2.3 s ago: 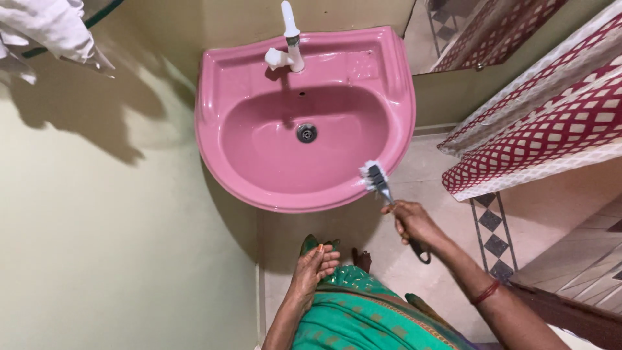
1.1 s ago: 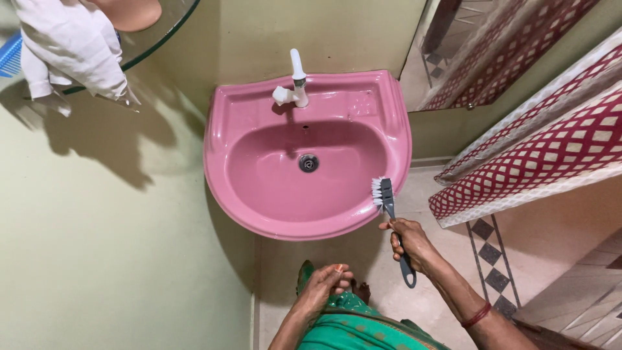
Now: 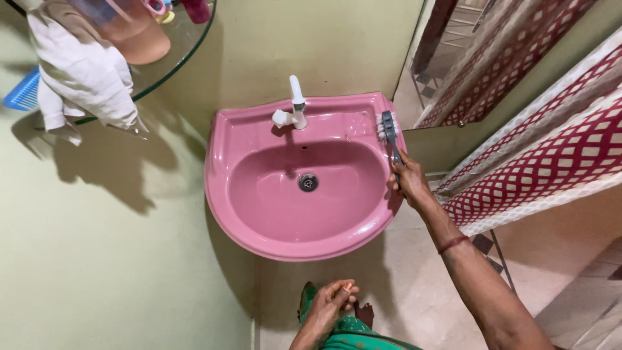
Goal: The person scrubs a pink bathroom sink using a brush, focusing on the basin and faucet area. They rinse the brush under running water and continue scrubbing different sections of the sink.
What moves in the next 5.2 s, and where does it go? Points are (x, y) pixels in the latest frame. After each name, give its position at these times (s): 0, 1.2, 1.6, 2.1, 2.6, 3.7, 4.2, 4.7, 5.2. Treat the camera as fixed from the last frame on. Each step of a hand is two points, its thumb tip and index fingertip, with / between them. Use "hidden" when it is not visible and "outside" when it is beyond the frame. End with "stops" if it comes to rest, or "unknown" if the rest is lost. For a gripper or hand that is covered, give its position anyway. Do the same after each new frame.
grey scrub brush with white bristles: (395, 152) (379, 152) (369, 151) (367, 147) (350, 147) (340, 138) (330, 155) (322, 164) (308, 169)
left hand: (350, 285)/(355, 282) (329, 291)/(334, 288) (296, 297)/(305, 291) (273, 299)/(283, 293) (299, 285)/(307, 279) (311, 307)/(313, 302) (306, 309)/(306, 300) (302, 307)/(304, 301) (291, 307)/(296, 302)
right hand: (396, 163)/(394, 146) (383, 161)/(382, 147) (371, 159)/(368, 146) (371, 151)/(364, 148) (354, 152)/(350, 143) (345, 143)/(339, 136) (336, 159)/(332, 152) (325, 170)/(320, 174) (313, 180)/(313, 168)

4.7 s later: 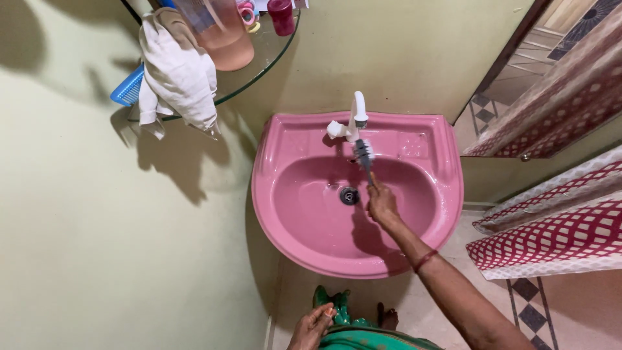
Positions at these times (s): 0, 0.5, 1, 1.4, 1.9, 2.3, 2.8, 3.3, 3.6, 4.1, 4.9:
grey scrub brush with white bristles: (369, 176) (355, 179) (357, 180) (337, 174) (350, 175) (387, 180) (389, 179) (406, 182) (377, 177) (322, 175) (310, 180)
left hand: (328, 312)/(329, 307) (319, 311)/(322, 306) (309, 311)/(312, 306) (307, 309)/(310, 302) (314, 311)/(316, 303) (344, 298)/(344, 287) (391, 214)/(399, 218) (399, 212)/(407, 225) (370, 210)/(378, 223) (330, 210)/(341, 222) (318, 212)/(329, 222)
right hand: (372, 183)/(366, 186) (358, 191)/(359, 178) (357, 193)/(360, 181) (341, 184)/(338, 177) (356, 187)/(355, 177) (392, 189)/(386, 188) (392, 187)/(383, 190) (404, 184)/(396, 185) (378, 181)/(370, 183) (327, 178)/(320, 183) (315, 182)/(310, 191)

